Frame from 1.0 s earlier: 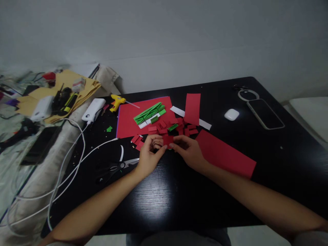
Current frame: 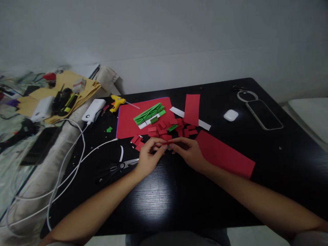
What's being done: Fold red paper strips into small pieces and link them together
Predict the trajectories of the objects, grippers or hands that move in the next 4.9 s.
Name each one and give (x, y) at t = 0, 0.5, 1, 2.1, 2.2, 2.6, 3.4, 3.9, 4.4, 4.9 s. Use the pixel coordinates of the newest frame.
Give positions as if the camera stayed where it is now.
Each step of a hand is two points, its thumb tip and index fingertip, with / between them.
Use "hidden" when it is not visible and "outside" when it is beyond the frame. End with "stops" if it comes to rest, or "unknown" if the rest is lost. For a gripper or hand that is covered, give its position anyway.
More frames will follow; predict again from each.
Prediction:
left hand: (166, 146)/(165, 143) (166, 145)/(163, 146) (167, 145)/(162, 147) (168, 146)/(163, 144) (168, 146)/(163, 144) (167, 145)/(163, 146) (166, 143)/(163, 144) (167, 144)/(163, 145) (166, 145)/(162, 135) (167, 145)/(167, 143)

